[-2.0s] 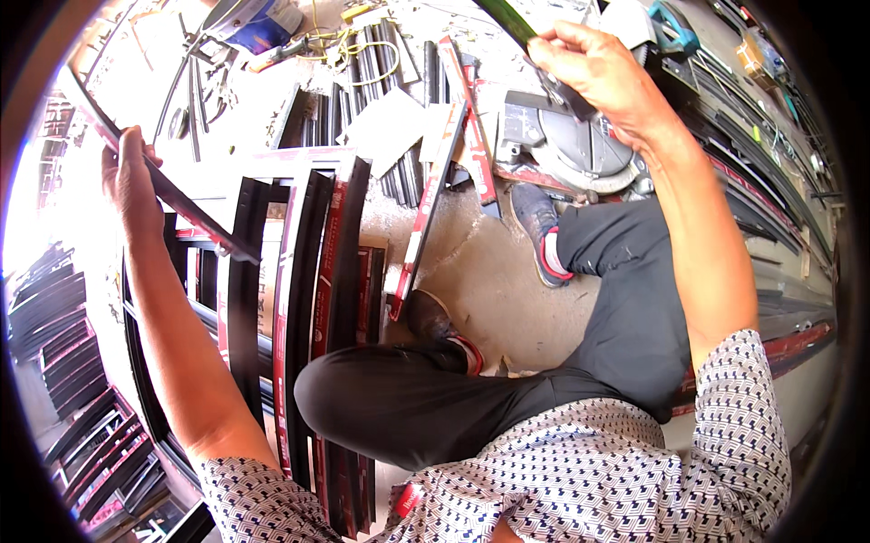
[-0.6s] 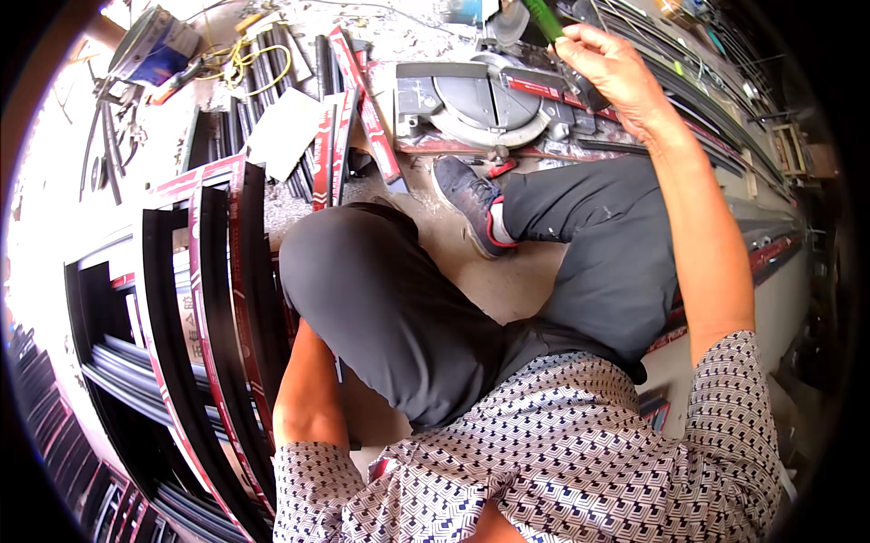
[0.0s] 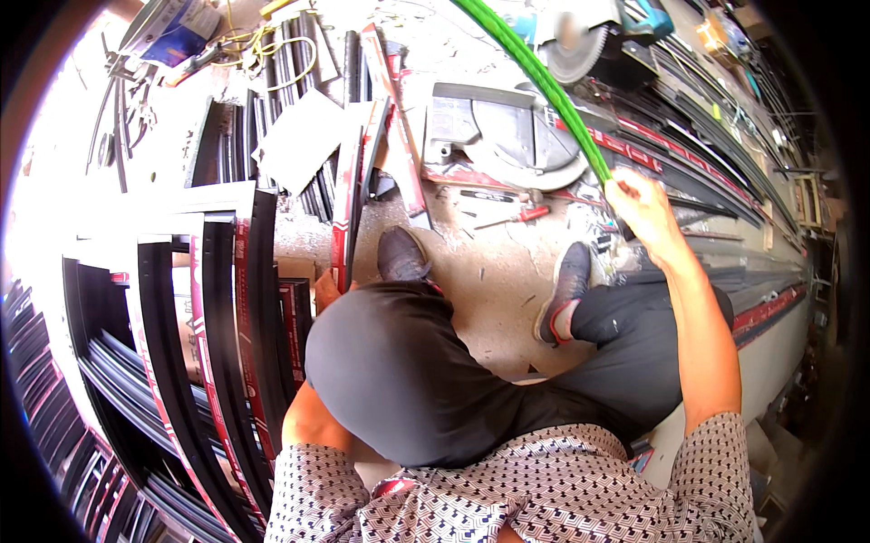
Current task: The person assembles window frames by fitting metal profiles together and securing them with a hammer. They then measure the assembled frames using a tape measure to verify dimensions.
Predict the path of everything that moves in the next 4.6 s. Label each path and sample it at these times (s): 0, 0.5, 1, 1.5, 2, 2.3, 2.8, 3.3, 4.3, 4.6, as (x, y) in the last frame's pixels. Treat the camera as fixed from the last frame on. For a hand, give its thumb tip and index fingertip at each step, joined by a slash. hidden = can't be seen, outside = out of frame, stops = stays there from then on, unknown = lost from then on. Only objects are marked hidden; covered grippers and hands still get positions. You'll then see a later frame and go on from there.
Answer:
green tape measure: (555, 92) (493, 97) (470, 105) (479, 121) (445, 124) (428, 157) (417, 188) (389, 183) (437, 145) (400, 126)
black metal profile with red film: (349, 197) (363, 162) (339, 153) (340, 112) (340, 112) (337, 150) stops
left hand: (352, 284)/(332, 272) (366, 261)/(340, 241) (356, 233)/(335, 230) (348, 174)/(326, 176) (350, 166)/(324, 161) (384, 208)/(364, 197) (401, 210)/(405, 207) (398, 215)/(408, 218) (310, 287)/(315, 278) (292, 315)/(298, 305)
right hand: (610, 187)/(612, 199) (584, 217)/(585, 226) (565, 230)/(565, 238) (562, 244)/(561, 250) (556, 257)/(556, 264) (551, 279)/(550, 284) (551, 302)/(552, 302) (554, 316)/(551, 315) (561, 278)/(560, 280) (578, 237)/(578, 230)

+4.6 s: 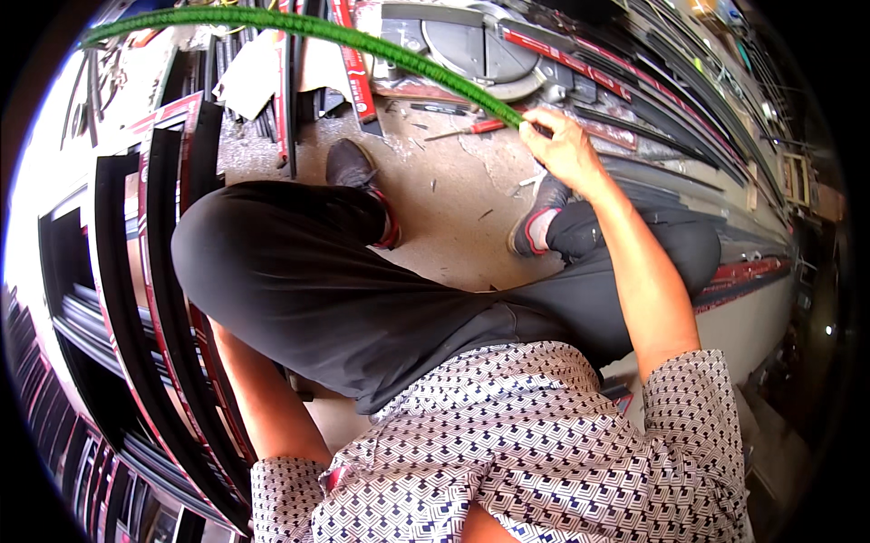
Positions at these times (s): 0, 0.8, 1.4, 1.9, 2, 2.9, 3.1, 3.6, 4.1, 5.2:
green tape measure: (333, 33) outside (221, 131) (152, 175) (141, 187) (117, 171) (112, 178) (102, 216) (106, 221) (90, 213)
left hand: (225, 214)/(231, 204) (184, 235)/(192, 224) (115, 231)/(84, 221) (119, 250)/(112, 250) (112, 245)/(106, 246) (95, 232)/(95, 244) (92, 230)/(94, 242) (91, 250)/(95, 261) (90, 253)/(96, 264) (90, 263)/(94, 275)
right hand: (521, 129)/(522, 126) (556, 100)/(557, 96) (463, 25)/(459, 17) outside outside outside outside (116, 71)/(114, 70) (119, 76)/(115, 77) (104, 108)/(104, 105)

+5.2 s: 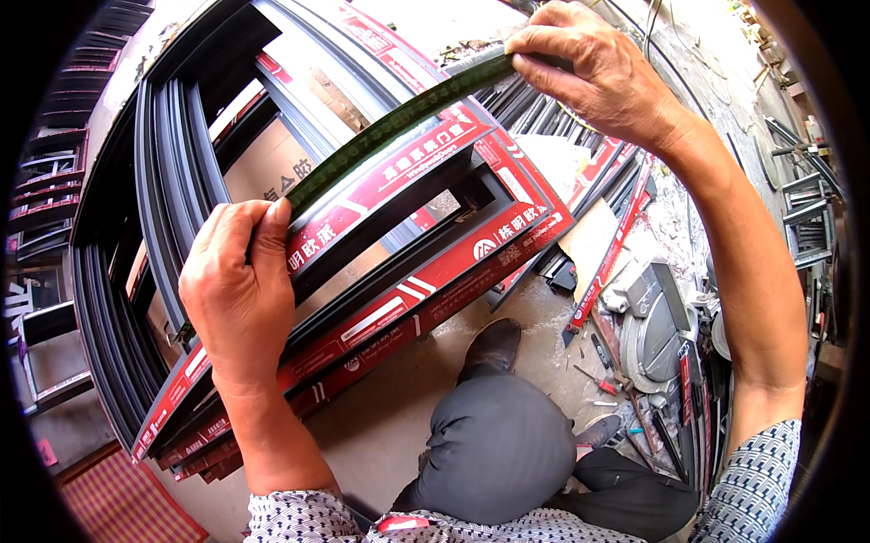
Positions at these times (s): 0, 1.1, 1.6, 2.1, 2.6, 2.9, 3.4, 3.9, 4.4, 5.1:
green tape measure: (360, 147) (366, 138) (362, 140) (360, 143) (358, 145) (355, 149) (360, 150) (361, 144) (361, 140) (366, 23)
right hand: (526, 71)/(519, 59) (520, 68)/(516, 61) (526, 70)/(519, 59) (524, 67)/(518, 62) (524, 65)/(520, 47) (525, 65)/(522, 48) (532, 65)/(527, 47) (526, 66)/(522, 46) (522, 67)/(517, 59) (599, 87)/(594, 80)

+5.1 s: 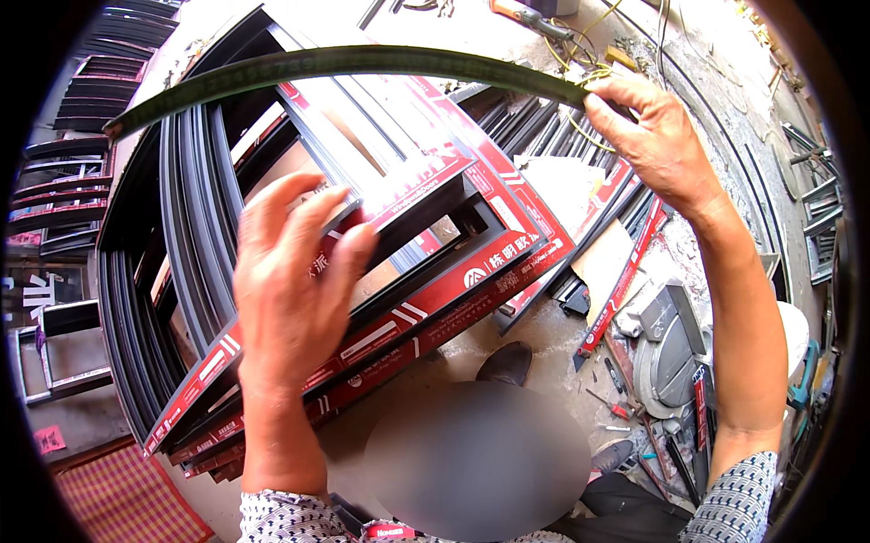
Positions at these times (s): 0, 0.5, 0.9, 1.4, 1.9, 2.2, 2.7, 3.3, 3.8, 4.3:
green tape measure: (360, 58) (383, 43) (376, 44) (377, 63) (415, 69) (455, 92) (377, 176) (307, 235) (334, 210) (332, 197)
left hand: (366, 230)/(335, 191) (453, 204)/(408, 146) (452, 209)/(411, 145) (472, 235)/(453, 128) (452, 209)/(394, 156) (285, 287)/(247, 265) (164, 324)/(187, 318) (164, 325)/(186, 322) stops
right hand: (591, 107)/(590, 100) (618, 134)/(617, 131) (616, 134)/(613, 130) (613, 134)/(612, 129) (666, 185)/(663, 175) (701, 198)/(697, 185) (593, 103)/(589, 85) (549, 98)/(541, 78) (530, 105)/(531, 87) (512, 98)/(510, 87)

